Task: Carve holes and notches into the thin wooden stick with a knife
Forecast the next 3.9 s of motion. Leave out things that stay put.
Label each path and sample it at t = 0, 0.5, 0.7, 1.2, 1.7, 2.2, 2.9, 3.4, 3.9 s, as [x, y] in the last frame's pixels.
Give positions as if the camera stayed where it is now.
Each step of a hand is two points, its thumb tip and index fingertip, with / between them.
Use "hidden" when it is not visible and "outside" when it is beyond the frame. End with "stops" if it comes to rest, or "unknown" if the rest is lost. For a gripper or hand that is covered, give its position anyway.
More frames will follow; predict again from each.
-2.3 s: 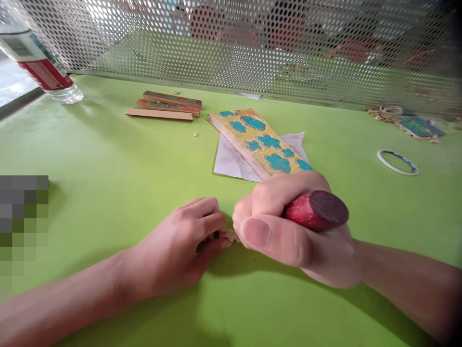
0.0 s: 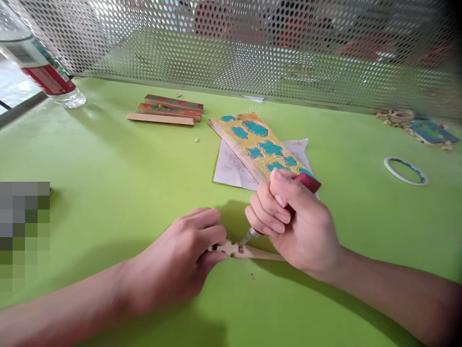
red-handled carving knife: [282, 205] [327, 241] [331, 279] [339, 225] [300, 206] hidden [325, 225] [317, 214] [327, 230]
right hand: [274, 175]/[295, 218] [293, 252]/[313, 279] [278, 298]/[306, 304] [298, 212]/[315, 255] [263, 207]/[294, 244] unknown

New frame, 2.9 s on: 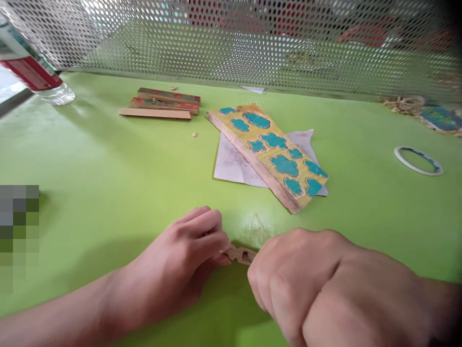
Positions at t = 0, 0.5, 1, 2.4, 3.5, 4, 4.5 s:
notched thin wooden stick: [243, 255] [244, 256] hidden [237, 278] stops
red-handled carving knife: [356, 227] [340, 213] [356, 232] hidden [330, 252] [303, 218] hidden
left hand: [216, 248]/[217, 272] [222, 246]/[224, 263] unknown

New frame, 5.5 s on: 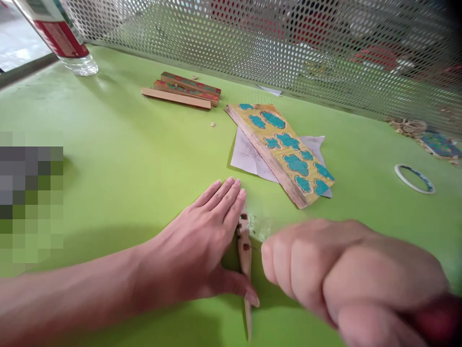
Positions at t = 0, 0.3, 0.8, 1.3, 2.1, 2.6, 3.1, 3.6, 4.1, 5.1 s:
notched thin wooden stick: [245, 256] [255, 256] [248, 257] [248, 256] [246, 255] [245, 256] [246, 256] [246, 255] [245, 255] [251, 247]
red-handled carving knife: hidden hidden [332, 201] hidden [396, 239] [362, 247] [392, 249] [342, 205] [362, 213] hidden
left hand: [259, 295]/[247, 194] [264, 296]/[247, 195] [273, 303]/[243, 193] [261, 285]/[253, 198] [267, 300]/[256, 196] [262, 292]/[257, 199] [267, 301]/[260, 197] [263, 298]/[254, 194] [260, 295]/[256, 197] [237, 242]/[239, 250]

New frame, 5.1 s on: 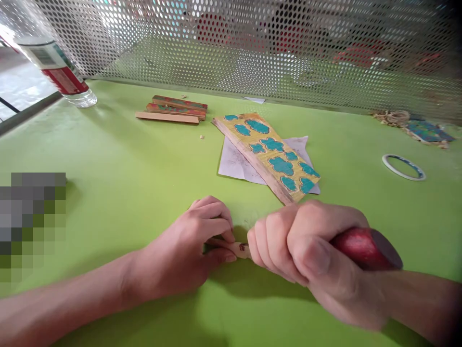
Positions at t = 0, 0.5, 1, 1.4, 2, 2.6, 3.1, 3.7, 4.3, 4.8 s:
notched thin wooden stick: [242, 250] [243, 254] [251, 257] [248, 258] [249, 265] [242, 268] stops
red-handled carving knife: [338, 247] [307, 219] [290, 204] [332, 229] [329, 215] hidden [364, 323] [329, 236] [331, 255] [328, 245]
left hand: [229, 245]/[230, 253] [237, 249]/[233, 257] [228, 244]/[229, 255] [217, 246]/[228, 258] [226, 239]/[234, 254] [256, 317]/[251, 220] [253, 312]/[245, 215] [255, 319]/[250, 219] [257, 318]/[252, 217] [256, 315]/[252, 218]

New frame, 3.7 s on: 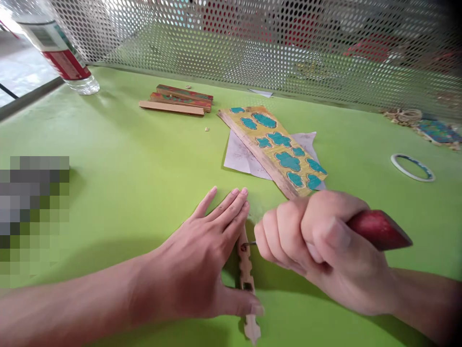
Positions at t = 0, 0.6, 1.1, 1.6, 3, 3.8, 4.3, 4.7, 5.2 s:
notched thin wooden stick: [245, 260] [245, 263] [245, 263] [245, 263] [245, 262] [245, 263] [258, 248] [239, 224] [241, 209]
red-handled carving knife: [350, 229] [351, 248] [347, 239] [348, 220] [304, 201] [279, 210] [307, 200] [312, 212] [273, 232]
left hand: [258, 311]/[254, 214] [260, 310]/[257, 212] [258, 307]/[257, 212] [260, 311]/[256, 211] [257, 305]/[252, 208] [262, 309]/[250, 204] [239, 236]/[230, 238] [225, 220]/[220, 229] [228, 213]/[222, 217]

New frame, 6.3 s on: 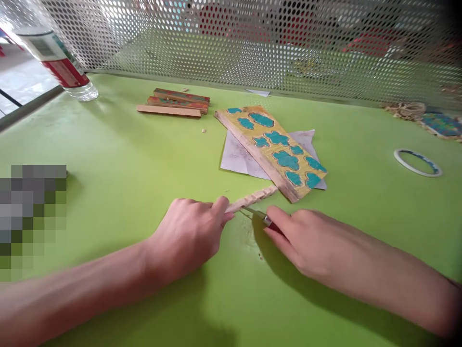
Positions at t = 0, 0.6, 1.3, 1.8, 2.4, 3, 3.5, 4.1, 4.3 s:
red-handled carving knife: [276, 227] [271, 225] [277, 226] [273, 230] [275, 224] [259, 220] [270, 222] [274, 223] [270, 229]
left hand: [231, 212]/[216, 223] [230, 212]/[217, 222] [228, 212]/[215, 220] [229, 212]/[214, 221] [228, 212]/[216, 217] [226, 211]/[214, 216] [225, 209]/[215, 213] stops
right hand: [274, 233]/[281, 241] [287, 230]/[279, 236] [272, 228]/[281, 239] [272, 232]/[279, 242] [270, 226]/[280, 238] [293, 233]/[270, 233] [267, 223]/[275, 235] [268, 226]/[282, 241] [268, 231]/[278, 245]

